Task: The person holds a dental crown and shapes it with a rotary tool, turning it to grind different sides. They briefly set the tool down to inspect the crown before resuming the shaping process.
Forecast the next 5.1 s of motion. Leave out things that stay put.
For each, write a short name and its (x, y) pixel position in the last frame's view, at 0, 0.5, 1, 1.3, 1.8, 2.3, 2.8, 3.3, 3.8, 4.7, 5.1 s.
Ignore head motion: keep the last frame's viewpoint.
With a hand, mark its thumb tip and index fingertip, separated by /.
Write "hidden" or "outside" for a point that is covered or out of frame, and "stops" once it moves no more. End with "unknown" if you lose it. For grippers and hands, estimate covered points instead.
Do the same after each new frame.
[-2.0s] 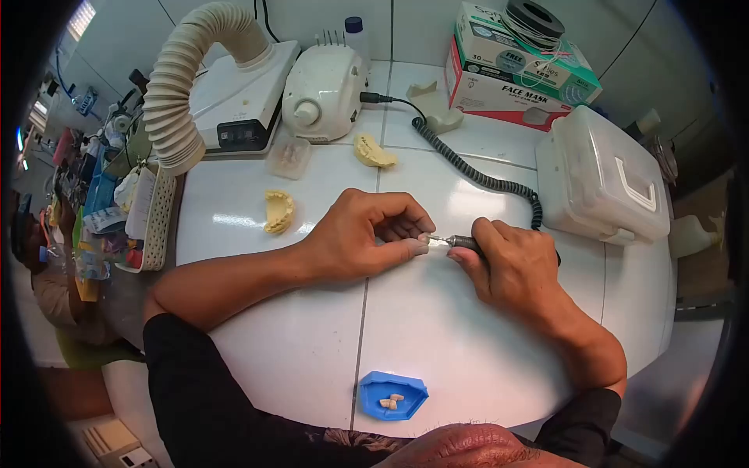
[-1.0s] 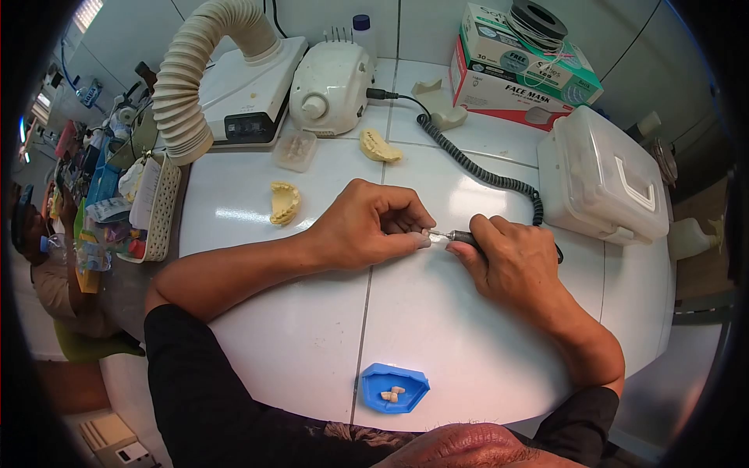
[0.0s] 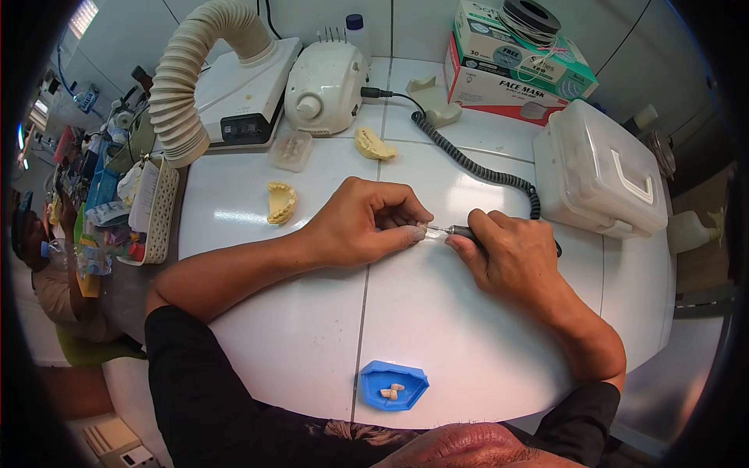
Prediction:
small ivory dental crown: (421, 226) (421, 227) (421, 227) (421, 227) (424, 210) (406, 197) (421, 208) (421, 213) (424, 221) stops
rotary handpiece with coiled cord: (467, 232) (465, 233) (464, 233) (465, 233) (475, 225) (494, 206) (492, 207) (480, 224) (468, 278) (479, 223) (473, 229)
left hand: (418, 238)/(425, 225) (419, 239)/(424, 227) (419, 240)/(424, 228) (418, 239)/(423, 227) (417, 215)/(418, 207) (397, 204)/(401, 195) (415, 216)/(421, 205) (418, 224)/(419, 207) (421, 234)/(418, 218) (420, 232)/(429, 211) (419, 237)/(420, 213)
right hand: (450, 244)/(483, 239) (447, 245)/(482, 240) (447, 245)/(480, 241) (449, 244)/(482, 242) (458, 232)/(488, 237) (478, 208)/(505, 215) (474, 211)/(503, 215) (457, 234)/(489, 229) (459, 257)/(438, 227) (457, 233)/(488, 226) (452, 241)/(484, 234)

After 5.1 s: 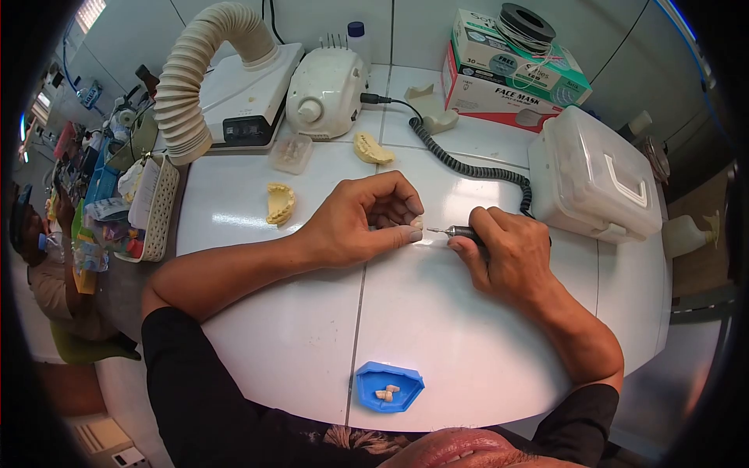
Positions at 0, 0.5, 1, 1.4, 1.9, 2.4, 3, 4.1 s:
small ivory dental crown: (418, 222) (416, 228) (417, 229) (417, 227) (417, 229) (417, 229) (402, 184) (415, 221)
left hand: (415, 239)/(416, 215) (413, 243)/(413, 225) (414, 243)/(415, 227) (412, 240)/(413, 225) (415, 242)/(414, 227) (416, 243)/(414, 228) (391, 192)/(398, 180) (410, 224)/(421, 219)
right hand: (447, 244)/(479, 237) (442, 243)/(475, 240) (440, 243)/(472, 238) (440, 241)/(472, 238) (440, 241)/(472, 238) (440, 243)/(470, 237) (462, 227)/(485, 231) (454, 238)/(480, 236)

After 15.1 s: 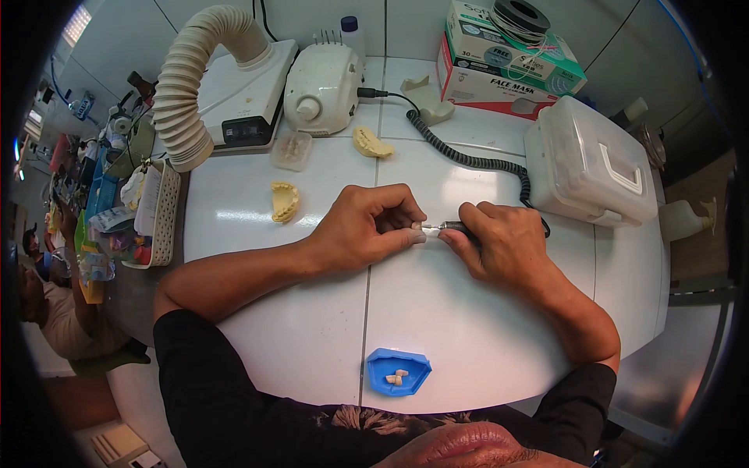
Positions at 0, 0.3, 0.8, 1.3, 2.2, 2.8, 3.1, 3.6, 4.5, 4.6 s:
left hand: (418, 240)/(416, 224) (416, 235)/(418, 220) (416, 231)/(419, 209) (414, 233)/(422, 215) (416, 236)/(425, 217) stops

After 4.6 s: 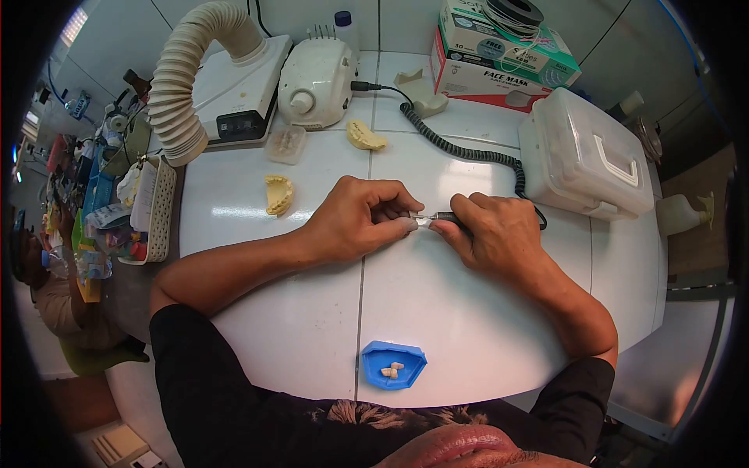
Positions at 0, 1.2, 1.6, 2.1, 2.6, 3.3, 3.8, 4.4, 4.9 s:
left hand: (409, 228)/(417, 214) (412, 230)/(406, 216) (413, 232)/(404, 216) (414, 235)/(404, 216) (409, 226)/(413, 209) (411, 229)/(409, 213) (411, 229)/(405, 217) (410, 230)/(403, 219) (407, 229)/(400, 219)

